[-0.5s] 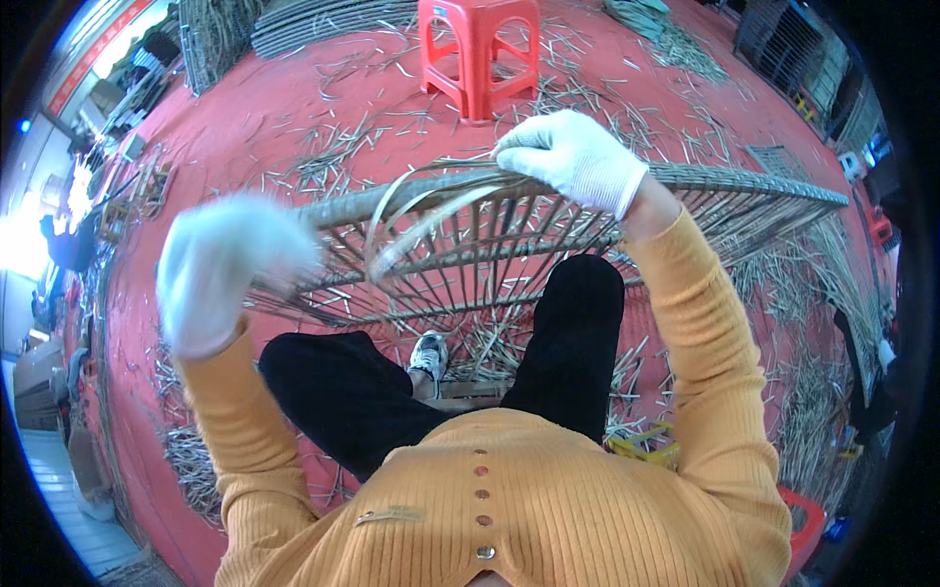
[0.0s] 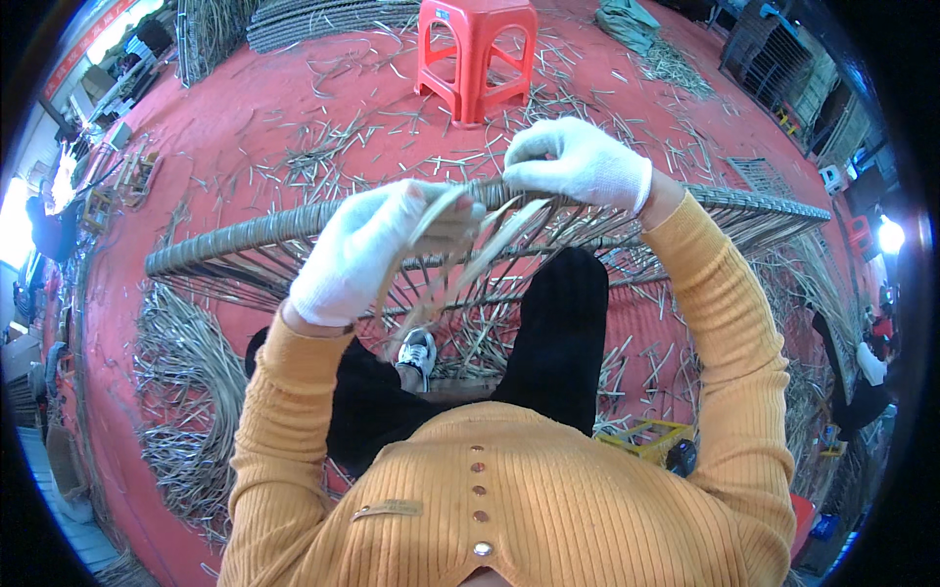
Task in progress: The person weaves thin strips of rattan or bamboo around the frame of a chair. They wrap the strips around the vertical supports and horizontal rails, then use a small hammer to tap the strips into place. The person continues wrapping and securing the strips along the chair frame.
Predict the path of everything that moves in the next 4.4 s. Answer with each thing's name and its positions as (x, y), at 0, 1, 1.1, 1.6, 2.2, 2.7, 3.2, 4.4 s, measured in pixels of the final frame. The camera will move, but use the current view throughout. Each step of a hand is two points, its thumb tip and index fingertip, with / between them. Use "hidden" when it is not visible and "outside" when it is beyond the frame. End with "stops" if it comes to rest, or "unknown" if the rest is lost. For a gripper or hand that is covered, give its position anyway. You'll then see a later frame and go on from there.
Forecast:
woven rattan chair frame: (502, 252) (475, 241) (471, 241) (455, 245) (418, 256) (388, 255) (389, 257) (379, 255)
thin rattan strip: (433, 217) (457, 135) (436, 129) (459, 210) (392, 212) (320, 150) (373, 203) (307, 182)
left hand: (432, 216)/(455, 226) (447, 109)/(416, 126) (413, 110)/(395, 134) (439, 209)/(458, 193) (390, 224)/(406, 218) (279, 152)/(286, 159) (355, 219)/(370, 205) (299, 183)/(290, 188)
right hand: (509, 184)/(514, 177) (497, 139)/(491, 116) (472, 144)/(463, 138) (457, 183)/(468, 171) (405, 197)/(406, 184) (359, 167)/(359, 148) (368, 199)/(362, 185) (366, 173)/(377, 159)

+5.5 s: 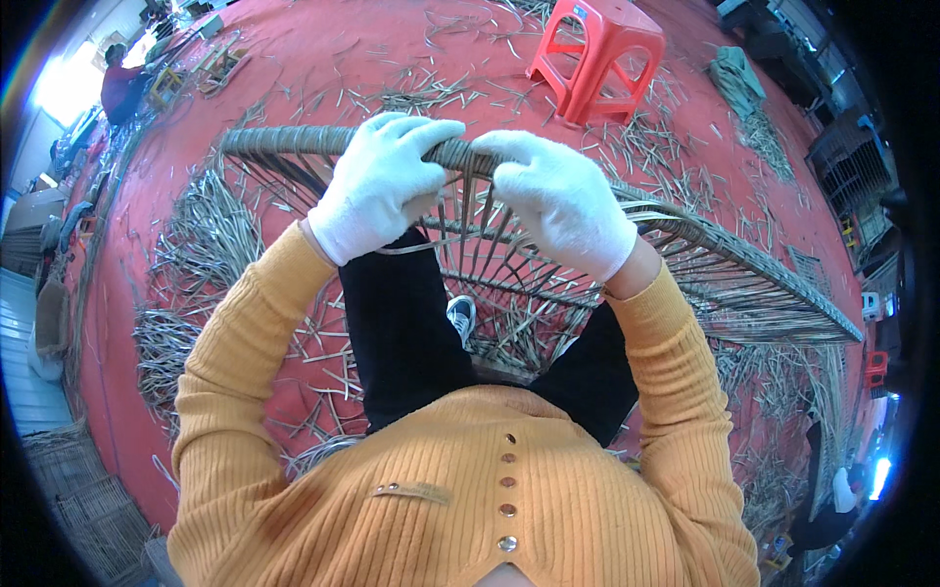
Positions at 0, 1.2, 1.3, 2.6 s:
woven rattan chair frame: (502, 238) (580, 242) (582, 244) (538, 235)
thin rattan strip: (438, 198) (526, 148) (516, 146) (465, 166)
left hand: (437, 189)/(439, 176) (428, 128)/(422, 130) (424, 127)/(420, 126) (386, 196)/(432, 183)
right hand: (504, 187)/(501, 181) (665, 213)/(665, 188) (653, 211)/(649, 188) (539, 162)/(537, 157)

